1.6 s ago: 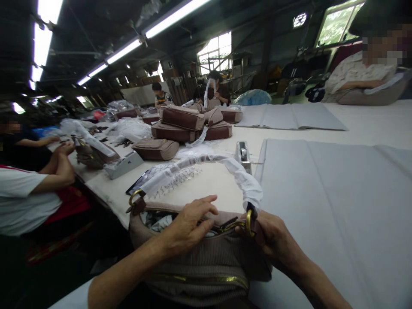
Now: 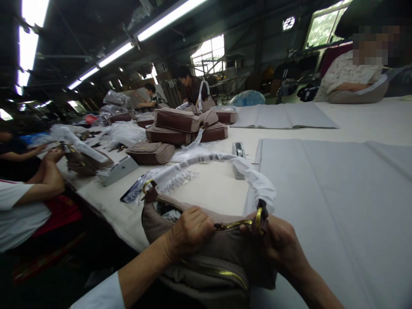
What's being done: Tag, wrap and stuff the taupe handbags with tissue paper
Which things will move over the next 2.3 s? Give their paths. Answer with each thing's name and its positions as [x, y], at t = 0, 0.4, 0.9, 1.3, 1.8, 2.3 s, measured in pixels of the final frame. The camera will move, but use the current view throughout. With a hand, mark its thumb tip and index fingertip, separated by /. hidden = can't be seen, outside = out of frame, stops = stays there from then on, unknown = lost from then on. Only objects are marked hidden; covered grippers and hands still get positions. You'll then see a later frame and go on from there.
taupe handbag with gold zippers and wrapped handle: [209, 256] [204, 260] [210, 256] [201, 246] [198, 240] [239, 206]
left hand: [211, 226]/[210, 233] [197, 222]/[195, 230] [171, 215]/[174, 217] [168, 200]/[168, 205] [157, 179]/[158, 182] [138, 265]/[146, 261]
right hand: [254, 228]/[252, 238] [245, 231]/[245, 239] [253, 228]/[254, 240] [236, 229]/[236, 239] [227, 235]/[226, 239] [283, 268]/[265, 258]

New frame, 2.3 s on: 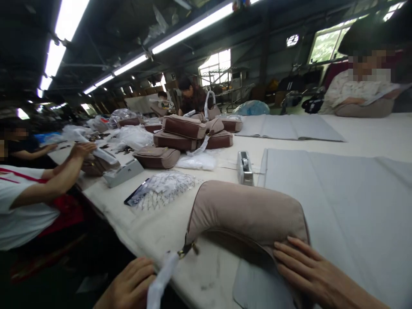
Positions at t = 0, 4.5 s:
taupe handbag with gold zippers and wrapped handle: [248, 216] [217, 154]
left hand: [144, 270]/[152, 267] [212, 230]/[211, 219]

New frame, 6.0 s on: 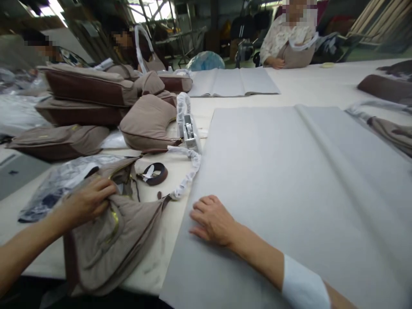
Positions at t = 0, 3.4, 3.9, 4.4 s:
flat taupe handbag with brown base: [111, 232] [143, 189] stops
white tissue paper sheet: [296, 202] [256, 188] [260, 185] [253, 181]
right hand: [188, 232]/[189, 219] [353, 181]/[354, 180] [346, 178]/[369, 173] [258, 202]/[249, 203]

